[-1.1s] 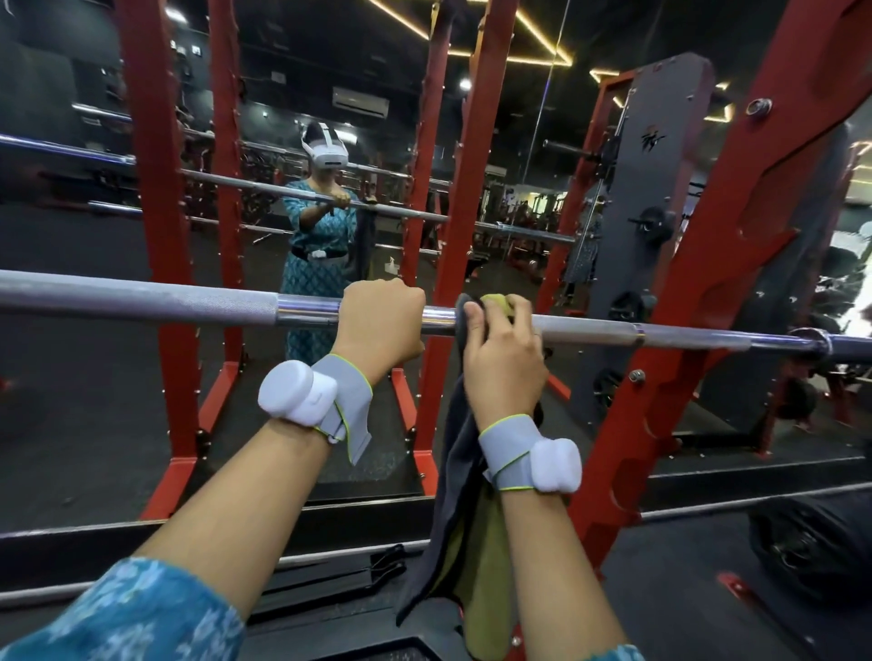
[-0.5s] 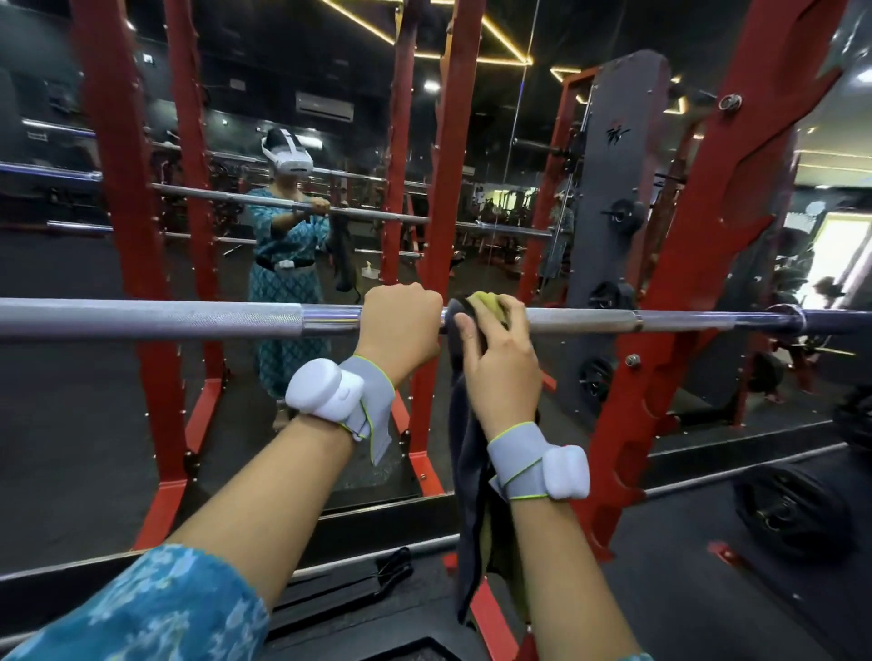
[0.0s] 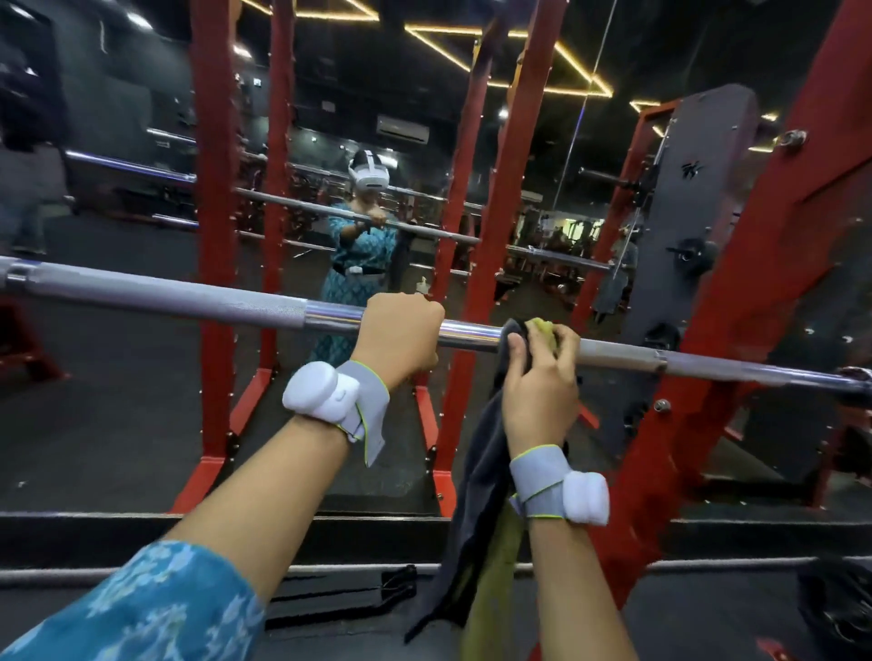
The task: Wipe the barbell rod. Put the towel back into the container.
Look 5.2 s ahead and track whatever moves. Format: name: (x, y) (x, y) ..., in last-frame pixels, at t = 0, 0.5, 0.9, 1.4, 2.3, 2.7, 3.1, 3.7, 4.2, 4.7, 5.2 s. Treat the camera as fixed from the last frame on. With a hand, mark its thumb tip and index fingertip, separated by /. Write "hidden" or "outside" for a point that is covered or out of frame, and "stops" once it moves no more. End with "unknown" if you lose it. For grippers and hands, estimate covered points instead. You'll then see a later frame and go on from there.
gray and green towel: (488, 497) (433, 498) (355, 490) outside hidden hidden hidden hidden hidden hidden hidden
left hand: (425, 333)/(423, 318) (449, 328)/(429, 332) (327, 254)/(338, 279) unknown
right hand: (517, 334)/(526, 325) (454, 327)/(449, 320) (336, 276)/(356, 277) unknown

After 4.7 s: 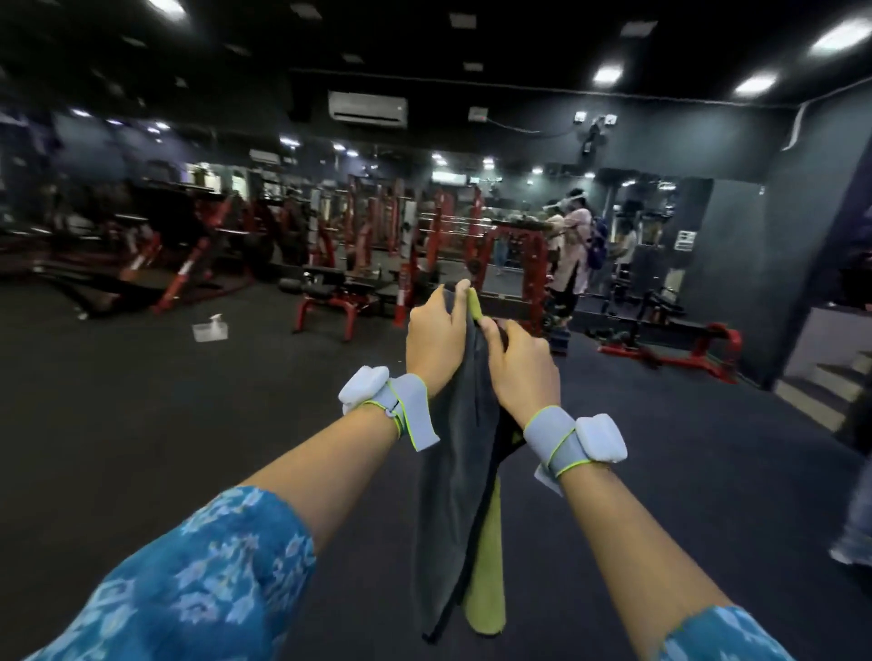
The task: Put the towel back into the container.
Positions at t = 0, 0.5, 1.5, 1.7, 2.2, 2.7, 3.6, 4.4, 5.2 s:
gray and green towel: (465, 457) (343, 345) (235, 270) (229, 267) (210, 253) (199, 246) (185, 250) (194, 265) (196, 281)
left hand: (462, 282)/(457, 321) (330, 249)/(330, 269) (222, 222)/(223, 232) (215, 222)/(216, 232) (199, 216)/(200, 225) (192, 217)/(192, 223) (189, 234)/(187, 239) (194, 259)/(193, 262) (198, 275)/(193, 282)
right hand: (484, 317)/(490, 340) (348, 267)/(355, 281) (234, 231)/(239, 241) (226, 230)/(231, 240) (208, 223)/(212, 231) (199, 222)/(202, 229) (190, 240)/(192, 242) (200, 264)/(200, 264) (199, 276)/(203, 280)

